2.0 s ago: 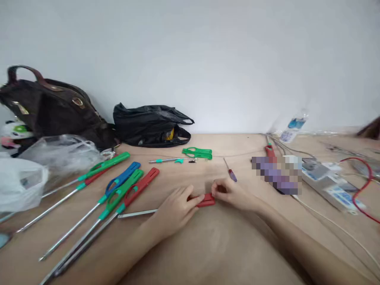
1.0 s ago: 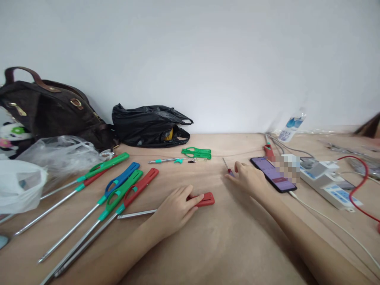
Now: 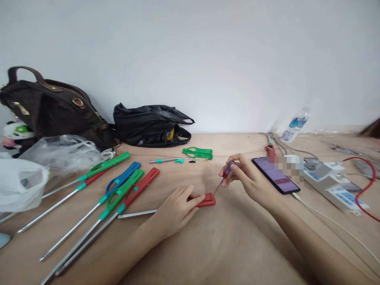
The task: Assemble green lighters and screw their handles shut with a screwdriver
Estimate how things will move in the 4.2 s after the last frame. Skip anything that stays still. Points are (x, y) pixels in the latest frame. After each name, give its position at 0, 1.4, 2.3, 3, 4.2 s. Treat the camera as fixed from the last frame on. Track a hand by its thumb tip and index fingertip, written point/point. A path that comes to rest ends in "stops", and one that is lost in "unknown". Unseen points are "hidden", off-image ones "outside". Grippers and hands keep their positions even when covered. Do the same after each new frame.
small purple and red screwdriver: (224, 175) (223, 183) (217, 178) stops
right hand: (231, 163)/(230, 166) (223, 173)/(227, 183) (220, 171)/(219, 171) (210, 171)/(218, 173) (216, 173)/(218, 177)

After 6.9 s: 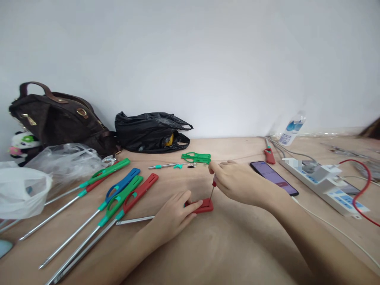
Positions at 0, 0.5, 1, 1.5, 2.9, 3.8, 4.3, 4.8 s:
small purple and red screwdriver: (214, 184) (214, 186) (213, 186) (214, 184) (213, 186) (211, 189) stops
right hand: (220, 176)/(217, 178) (217, 181)/(214, 181) (215, 180)/(212, 180) (216, 177)/(214, 178) (220, 179)/(215, 180) (206, 182)/(213, 181) (216, 179)/(214, 181) (214, 181)/(221, 184)

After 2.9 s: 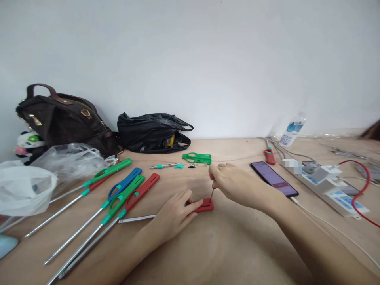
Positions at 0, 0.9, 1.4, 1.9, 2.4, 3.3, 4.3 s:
red long-neck lighter: (202, 207) (203, 207) (202, 207) (203, 207) (204, 212) (203, 210) (155, 186)
small purple and red screwdriver: (214, 186) (211, 189) (212, 189) (212, 191) (212, 192) (209, 194) (238, 164)
left hand: (194, 211)/(203, 204) (194, 210)/(203, 204) (194, 211)/(203, 203) (194, 210)/(203, 204) (197, 215)/(202, 207) (198, 214)/(203, 206) (162, 189)/(148, 170)
right hand: (220, 178)/(215, 180) (207, 182)/(214, 180) (216, 179)/(214, 180) (214, 181)/(221, 184) (220, 180)/(223, 185) (211, 181)/(218, 188) (241, 162)/(241, 165)

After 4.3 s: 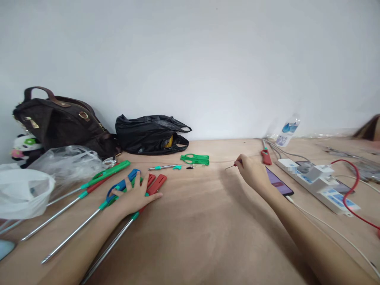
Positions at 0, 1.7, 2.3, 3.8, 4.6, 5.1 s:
small purple and red screwdriver: (235, 165) hidden hidden hidden (233, 174) (233, 174)
green lighter handle half: (198, 162) hidden (199, 162) (206, 211) stops
metal lighter nozzle tube with wires: (167, 167) (169, 164) (175, 164) (177, 170) (179, 203) (182, 201)
left hand: (161, 190)/(146, 172) (165, 168)/(168, 169) (171, 167)/(174, 168) (170, 172)/(176, 172) (167, 205)/(171, 209) (176, 203)/(179, 207)

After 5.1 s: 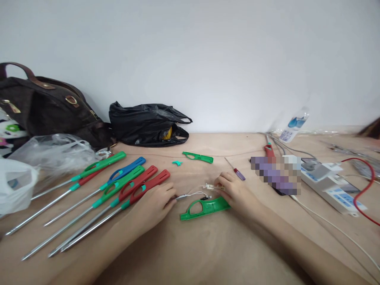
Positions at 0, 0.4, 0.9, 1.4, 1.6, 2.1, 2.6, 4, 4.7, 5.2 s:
green lighter handle half: (205, 207) (205, 207) (206, 207) (208, 209) (207, 206) (206, 225) (212, 243) (208, 238) stops
green lighter handle half: (198, 158) (198, 158) (198, 158) (198, 158) (198, 157) (198, 169) (207, 211) (203, 211) stops
metal lighter nozzle tube with wires: (180, 197) (181, 198) (179, 200) (175, 199) (175, 199) (175, 199) (175, 199) (181, 196) (175, 210) (177, 215)
left hand: (174, 199)/(176, 203) (180, 202)/(185, 201) (189, 220)/(193, 218) (186, 218)/(191, 218) (183, 214)/(189, 213) (182, 230)/(183, 234) (188, 252)/(185, 259) (175, 198)/(174, 203) (166, 212)/(163, 218) (163, 219)/(160, 225)
right hand: (219, 189)/(216, 190) (219, 191)/(216, 192) (218, 189)/(216, 191) (215, 176)/(213, 177) (211, 164)/(207, 160) (218, 174)/(215, 175) (226, 212)/(226, 214) (225, 183)/(221, 184) (223, 203)/(220, 205) (220, 205)/(218, 208)

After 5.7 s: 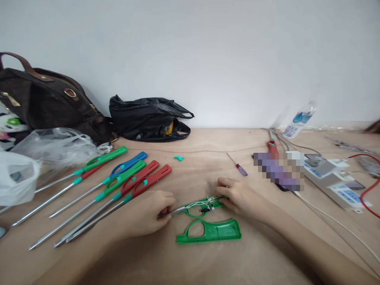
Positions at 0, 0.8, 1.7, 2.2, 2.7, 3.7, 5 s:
metal lighter nozzle tube with wires: (179, 210) (182, 200) (184, 199) (175, 200) stops
small teal lighter trigger: (178, 158) (178, 158) (178, 158) (179, 157) (178, 161) (195, 200) (198, 202)
left hand: (166, 214)/(163, 219) (176, 199)/(182, 203) (176, 198)/(177, 206) (174, 160)/(178, 160) (175, 160)/(179, 162) (192, 196)/(193, 201) (194, 197)/(197, 199)
right hand: (222, 199)/(218, 202) (221, 196)/(218, 201) (222, 198)/(220, 202) (221, 198)/(218, 200) (221, 198)/(215, 196) (211, 204)/(212, 207) (212, 200)/(211, 204)

